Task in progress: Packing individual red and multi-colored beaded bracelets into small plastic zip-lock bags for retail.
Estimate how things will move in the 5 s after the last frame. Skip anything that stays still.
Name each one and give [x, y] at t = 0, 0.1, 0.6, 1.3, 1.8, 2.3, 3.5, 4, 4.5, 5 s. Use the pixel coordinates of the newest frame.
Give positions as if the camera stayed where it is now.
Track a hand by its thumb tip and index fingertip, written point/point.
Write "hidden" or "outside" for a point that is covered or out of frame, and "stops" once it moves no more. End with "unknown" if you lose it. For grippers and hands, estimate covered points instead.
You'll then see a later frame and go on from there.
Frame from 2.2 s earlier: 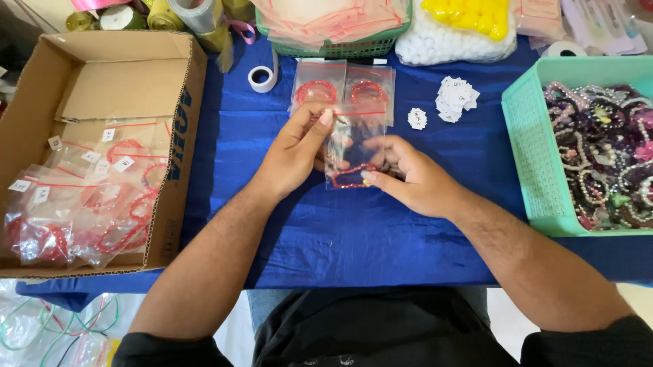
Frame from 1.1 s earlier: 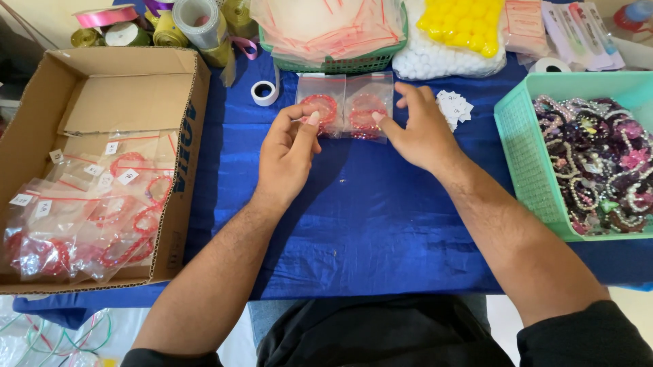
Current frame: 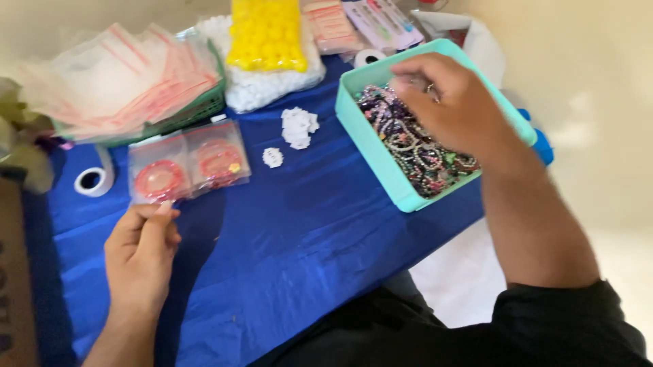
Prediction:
red beaded bracelet: hidden hidden hidden hidden [433, 128] [468, 90] [244, 236] [244, 229] stops
left hand: [165, 208]/[172, 217] [164, 209]/[171, 217] [162, 210]/[168, 218] [159, 211]/[167, 218] [161, 211]/[167, 220] [162, 211]/[168, 218] [233, 241]/[225, 232] stops
right hand: [399, 89]/[397, 71] [440, 92]/[438, 86] [444, 115]/[455, 116] [431, 98]/[420, 89] [434, 134]/[441, 129] [471, 80]/[470, 83] [249, 247]/[242, 232] [253, 239]/[252, 217] [263, 172]/[271, 158] [266, 163]/[278, 148]

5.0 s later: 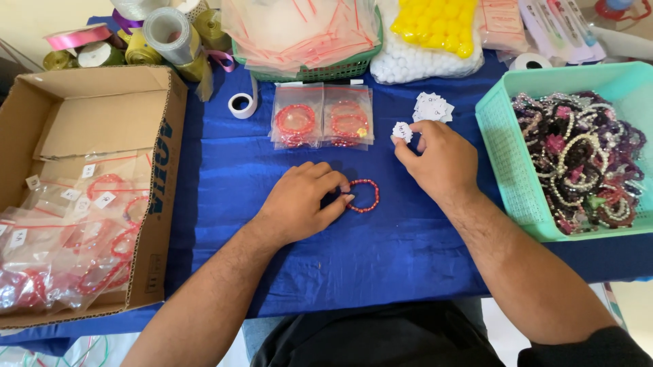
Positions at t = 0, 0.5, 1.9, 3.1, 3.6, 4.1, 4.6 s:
red beaded bracelet: [361, 196] [366, 195] [377, 198] [372, 201] stops
small clear zip bag: hidden hidden hidden [353, 20] [351, 189] [339, 184] [342, 187]
small pile of white paper number labels: [402, 133] [434, 142] stops
left hand: [347, 201]/[342, 190] [350, 202]/[345, 190] [321, 46]/[319, 48] [330, 33]/[324, 33] [346, 162]/[341, 165] [332, 173]/[326, 174] [324, 180]/[318, 182]
right hand: [397, 141]/[413, 130] [429, 149]/[450, 142] [378, 199]/[384, 184] [380, 179]/[386, 168] [386, 150]/[379, 135] [370, 175]/[363, 170] [371, 183]/[355, 170]

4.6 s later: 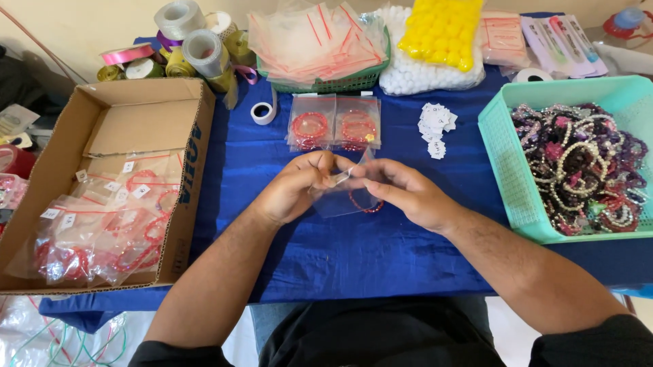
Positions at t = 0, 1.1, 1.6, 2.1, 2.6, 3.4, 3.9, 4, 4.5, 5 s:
red beaded bracelet: [366, 197] [366, 197] [366, 197] [366, 197] [376, 179] [379, 183] [367, 194] [364, 197] [356, 208] [356, 207]
small clear zip bag: [345, 188] [348, 194] [344, 203] [339, 192] [336, 188] [353, 217] [360, 206] [359, 204] [361, 191] [360, 191]
left hand: [328, 180]/[322, 182] [350, 180]/[353, 185] [357, 187]/[359, 184] [350, 181]/[349, 178] [348, 174]/[345, 171] [358, 197]/[368, 188] [357, 185]/[362, 180] [355, 181]/[360, 175] [347, 169]/[353, 169] [344, 168]/[345, 173]
right hand: [372, 185]/[358, 174] [367, 191]/[379, 179] [374, 185]/[364, 180] [372, 197]/[368, 165] [376, 190]/[385, 181] [377, 187]/[377, 171] [388, 168]/[380, 167] [393, 165]/[384, 162] [386, 171]/[388, 175] [386, 171]/[389, 174]

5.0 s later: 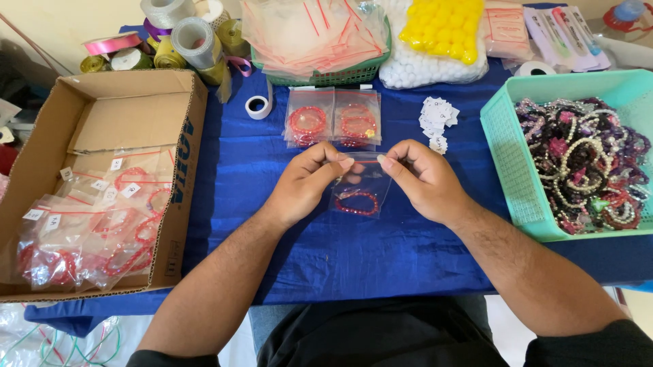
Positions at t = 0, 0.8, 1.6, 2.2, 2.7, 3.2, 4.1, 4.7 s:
zip bag with red bracelet and yellow flower charm: [357, 117] [357, 117] [357, 117] [357, 117] [357, 117] [353, 116] [337, 116] [337, 121]
red beaded bracelet: [356, 203] [360, 219] [377, 211] [401, 173] hidden hidden hidden hidden
small clear zip bag: [359, 186] [363, 199] [376, 192] [400, 155] [401, 136] [400, 131] [399, 122] [383, 121]
stack of bagged red bracelets: [309, 118] [309, 118] [309, 118] [309, 118] [309, 121] [307, 119] [292, 118] [290, 120]
stack of bagged red bracelets: [356, 125] [356, 125] [356, 125] [356, 125] [356, 125] [350, 125] [337, 124] [336, 128]
left hand: [343, 162]/[344, 168] [355, 170]/[361, 171] [354, 167]/[360, 171] [310, 130]/[290, 123] [326, 153]/[300, 105] [318, 150]/[312, 119] [302, 150]/[296, 114] [328, 159]/[326, 131]
right hand: [386, 165]/[388, 168] [369, 175]/[369, 174] [380, 161]/[385, 168] [412, 126]/[434, 94] [369, 160]/[393, 117] [354, 142]/[361, 109] [348, 137]/[362, 99] [368, 148]/[376, 117]

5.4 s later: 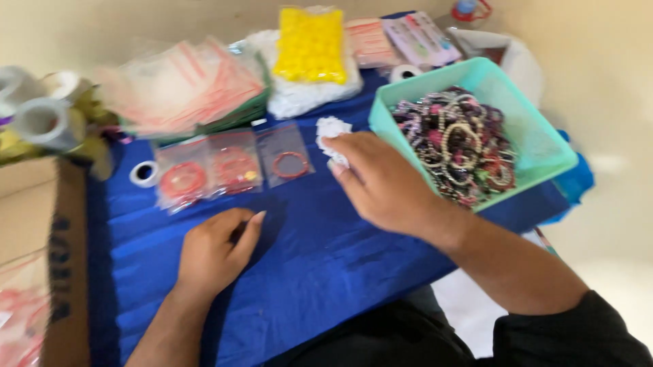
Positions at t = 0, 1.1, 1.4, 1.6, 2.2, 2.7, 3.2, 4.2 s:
long red beaded bracelet: hidden [495, 102] [450, 91] [378, 114] [269, 193] [265, 200] [270, 203] [270, 208]
left hand: [262, 219]/[254, 221] [262, 226]/[251, 228] [266, 223]/[258, 221] [270, 221]/[261, 211] [255, 217]/[257, 206] [256, 215]/[252, 203] [256, 213]/[248, 203] [266, 219]/[255, 218]
right hand: [335, 172]/[327, 144] [511, 100]/[511, 93] [473, 78]/[478, 73] [404, 98]/[407, 87] [280, 185]/[277, 180] [276, 193]/[282, 202] [274, 214]/[278, 209] [281, 206]/[273, 195]

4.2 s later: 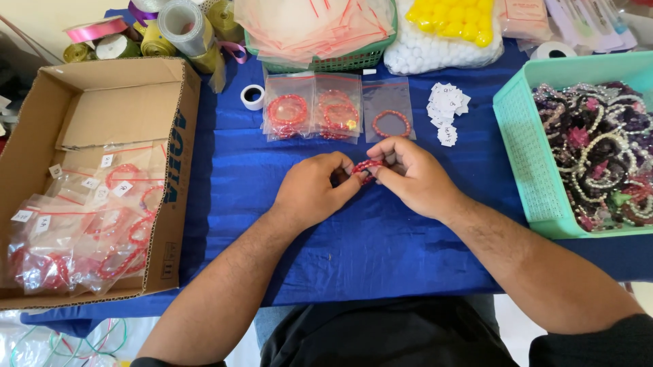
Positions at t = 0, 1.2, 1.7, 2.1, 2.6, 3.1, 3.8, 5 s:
long red beaded bracelet: [365, 170] [361, 179] [360, 178] [360, 179] [360, 183] [363, 185] [364, 185] [362, 178]
left hand: [361, 179]/[349, 175] [351, 174]/[344, 173] [350, 170]/[339, 172] [349, 173]/[338, 173] [346, 149]/[336, 152] [320, 37]/[315, 19] [322, 41]/[320, 45] [351, 157]/[357, 163]
right hand: [376, 171]/[371, 157] [371, 184]/[368, 170] [371, 186]/[367, 169] [368, 186]/[366, 168] [367, 185]/[365, 167] [371, 190]/[368, 173] [369, 189]/[368, 177] [378, 163]/[389, 169]

